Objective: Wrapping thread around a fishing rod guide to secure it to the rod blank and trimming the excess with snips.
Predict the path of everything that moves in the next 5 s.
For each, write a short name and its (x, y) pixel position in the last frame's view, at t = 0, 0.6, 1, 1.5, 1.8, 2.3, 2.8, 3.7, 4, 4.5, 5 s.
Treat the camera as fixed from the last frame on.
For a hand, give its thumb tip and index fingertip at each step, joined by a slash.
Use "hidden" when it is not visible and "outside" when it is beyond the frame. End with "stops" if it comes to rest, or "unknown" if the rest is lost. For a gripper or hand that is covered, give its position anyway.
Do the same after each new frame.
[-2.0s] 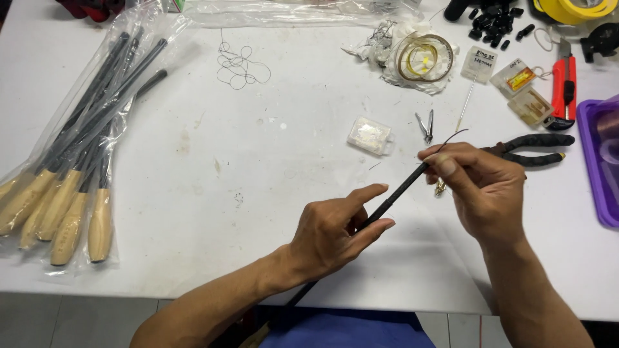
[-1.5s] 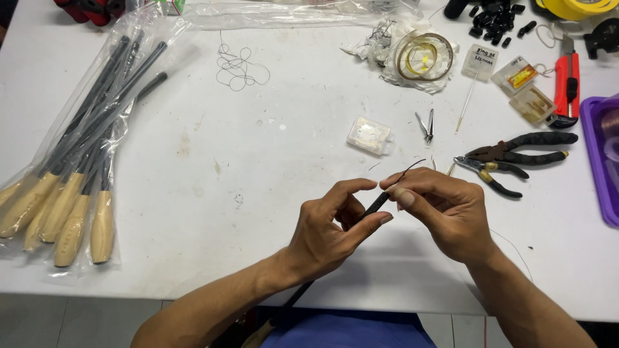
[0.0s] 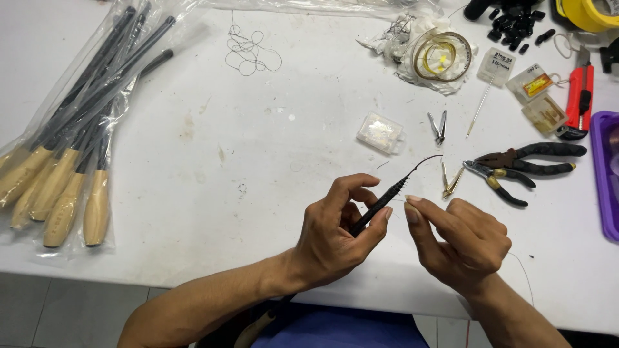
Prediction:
black fishing rod with wooden handle: (373, 209) (375, 213) (379, 206) (372, 206) (373, 207) (379, 206) (383, 209) (393, 216) (398, 211) (387, 221) (384, 222)
thin wrapping thread: (400, 200) (402, 198) (404, 201) (394, 202) (391, 206) (394, 209) (398, 211) (400, 216) (399, 215) (403, 212) (406, 220)
left hand: (386, 213)/(375, 184) (388, 214)/(390, 193) (387, 212)/(393, 185) (372, 191)/(390, 192) (376, 193)/(386, 200) (376, 198)/(390, 202) (380, 199)/(389, 210) (385, 213)/(393, 202) (391, 217)/(394, 209) (380, 214)/(380, 213) (375, 214)/(376, 211)
right hand: (412, 205)/(415, 202) (408, 204)/(411, 201) (410, 209)/(437, 201) (395, 230)/(421, 181) (390, 236)/(414, 184) (397, 230)/(401, 184) (408, 220)/(395, 191) (403, 215)/(399, 204) (401, 214)/(403, 208) (410, 217)/(410, 208) (419, 226)/(416, 213)

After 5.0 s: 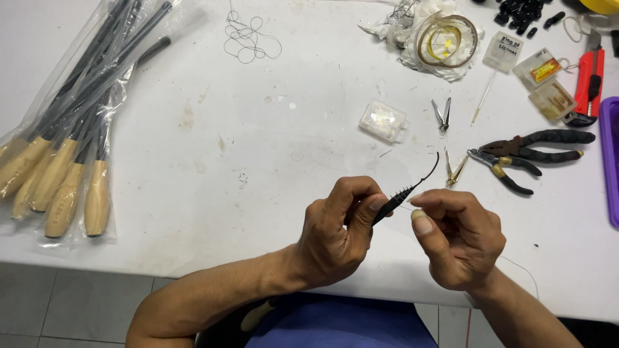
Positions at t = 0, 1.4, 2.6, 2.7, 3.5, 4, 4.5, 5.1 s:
black fishing rod with wooden handle: (386, 209) (394, 209) (396, 219) (397, 219) (416, 203) (416, 197) (382, 200) (375, 196)
thin wrapping thread: (408, 207) (400, 216) (404, 218) (406, 218) (413, 210) (413, 204) (415, 195) (415, 190)
left hand: (377, 200)/(378, 198) (387, 205)/(384, 206) (388, 212)/(385, 210) (389, 214)/(387, 211) (401, 228)/(402, 210) (395, 215)/(405, 202) (389, 206)/(391, 182) (385, 204)/(391, 172)
right hand: (421, 214)/(418, 200) (420, 222)/(412, 215) (412, 219)/(410, 216) (411, 219)/(407, 217) (417, 212)/(416, 210) (421, 207)/(418, 205) (443, 202)/(437, 201) (444, 200)/(440, 199)

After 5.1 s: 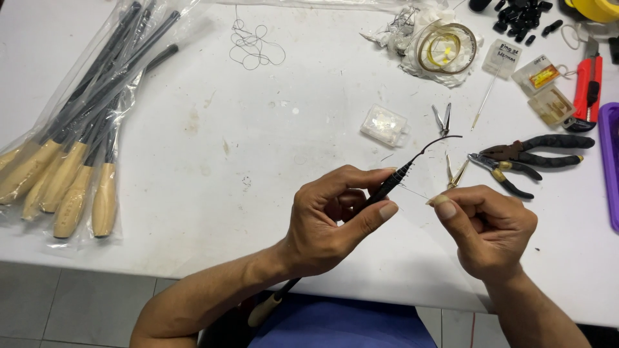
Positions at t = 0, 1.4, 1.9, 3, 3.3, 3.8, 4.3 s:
black fishing rod with wooden handle: (375, 197) (385, 187) (387, 193) (385, 199) (392, 195) (376, 190) (388, 191)
left hand: (386, 205)/(391, 174) (375, 196)/(394, 178) (384, 204)/(399, 185) (394, 211)/(388, 203) (389, 206)/(397, 202) (384, 199)/(387, 179) (386, 204)/(393, 186)
right hand: (443, 201)/(439, 201) (444, 205)/(442, 204) (444, 206)/(441, 204) (440, 208)/(438, 207) (441, 207)/(439, 206) (436, 222)/(435, 221) (446, 216)/(444, 214)

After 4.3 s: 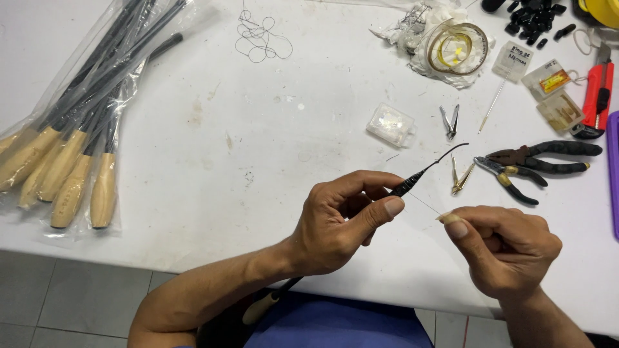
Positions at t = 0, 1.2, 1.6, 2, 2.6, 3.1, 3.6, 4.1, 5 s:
black fishing rod with wooden handle: (398, 192) (400, 196) (392, 199) (401, 195) (399, 193) (402, 198) (394, 197) (386, 177) (379, 174)
thin wrapping thread: (425, 204) (424, 208) (424, 207) (428, 207) (425, 205) (426, 206) (424, 204) (425, 193) (423, 190)
left hand: (396, 206)/(402, 187) (396, 210)/(406, 193) (401, 212)/(397, 199) (396, 207)/(410, 198) (397, 205)/(400, 203) (395, 205)/(412, 202) (397, 209)/(398, 199) (383, 191)/(387, 181) (387, 188)/(372, 178)
right hand: (454, 220)/(452, 218) (449, 220)/(448, 218) (453, 220)/(451, 218) (453, 217)/(453, 214) (448, 216)/(447, 216) (448, 215)/(448, 216) (449, 217)/(447, 216) (462, 208)/(461, 207) (467, 206)/(465, 204)

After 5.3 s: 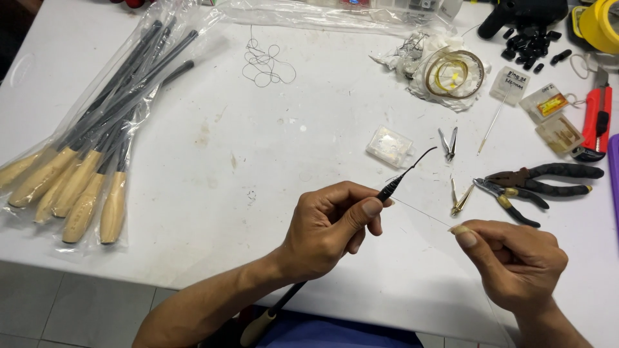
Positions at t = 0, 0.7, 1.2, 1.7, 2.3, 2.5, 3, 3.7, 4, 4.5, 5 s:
black fishing rod with wooden handle: (380, 197) (384, 200) (381, 212) (370, 218) (361, 204) (364, 202) (362, 201) (362, 200) (362, 200) (364, 203) (364, 205)
gold nail clipper: (458, 200) (458, 200) (458, 200) (458, 200) (458, 200) (458, 200) (452, 187) (452, 184) (455, 179) (457, 178) (445, 221)
thin wrapping thread: (423, 214) (424, 216) (421, 219) (412, 226) (437, 193) (453, 230) (448, 231) (444, 231) (442, 233) (436, 232) (408, 223)
left hand: (375, 205)/(385, 205) (379, 211)/(388, 205) (389, 220)/(393, 204) (396, 222)/(393, 222) (384, 206)/(379, 217) (384, 205)/(379, 216) (383, 204)/(379, 215) (383, 205)/(379, 214) (383, 204)/(378, 214) (385, 207)/(379, 218) (386, 209)/(383, 219)
right hand: (465, 231)/(464, 228) (462, 231)/(461, 228) (455, 233)/(453, 232) (437, 234)/(432, 242) (492, 180)/(490, 165) (483, 179)/(494, 167) (451, 193)/(464, 203) (450, 194)/(463, 205) (452, 190)/(461, 200) (451, 194)/(454, 195) (450, 237)/(484, 188)

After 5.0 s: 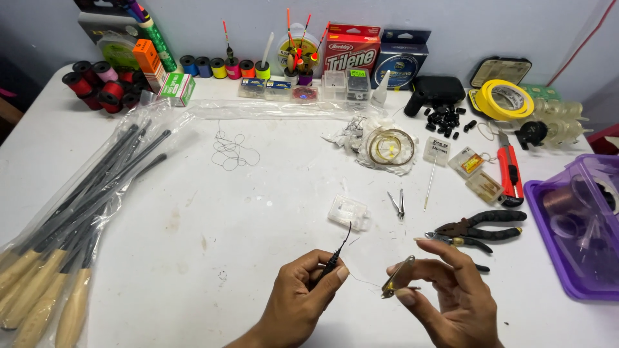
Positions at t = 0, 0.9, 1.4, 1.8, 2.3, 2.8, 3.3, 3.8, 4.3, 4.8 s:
gold nail clipper: (397, 276) (365, 275) (362, 268) (368, 270) (365, 275) (364, 277) (365, 277) (415, 221) (421, 250) (421, 250)
thin wrapping thread: (367, 282) (378, 288) (384, 286) (389, 285) (384, 290) (384, 292) (386, 293) (390, 292) (361, 285) (361, 269)
left hand: (345, 272)/(345, 281) (344, 272)/(350, 274) (345, 270)/(349, 272) (349, 270)/(358, 272) (349, 271)/(356, 272) (349, 271)/(356, 273) (348, 272)/(357, 273) (345, 270)/(343, 280) stops
right hand: (401, 292)/(420, 243) (369, 302)/(392, 275) (369, 291)/(388, 266) (378, 289)/(396, 268) (372, 298)/(391, 271) (372, 301)/(393, 280) (373, 300)/(392, 280) (417, 233)/(434, 214) (376, 267)/(370, 232) (379, 277)/(378, 281)

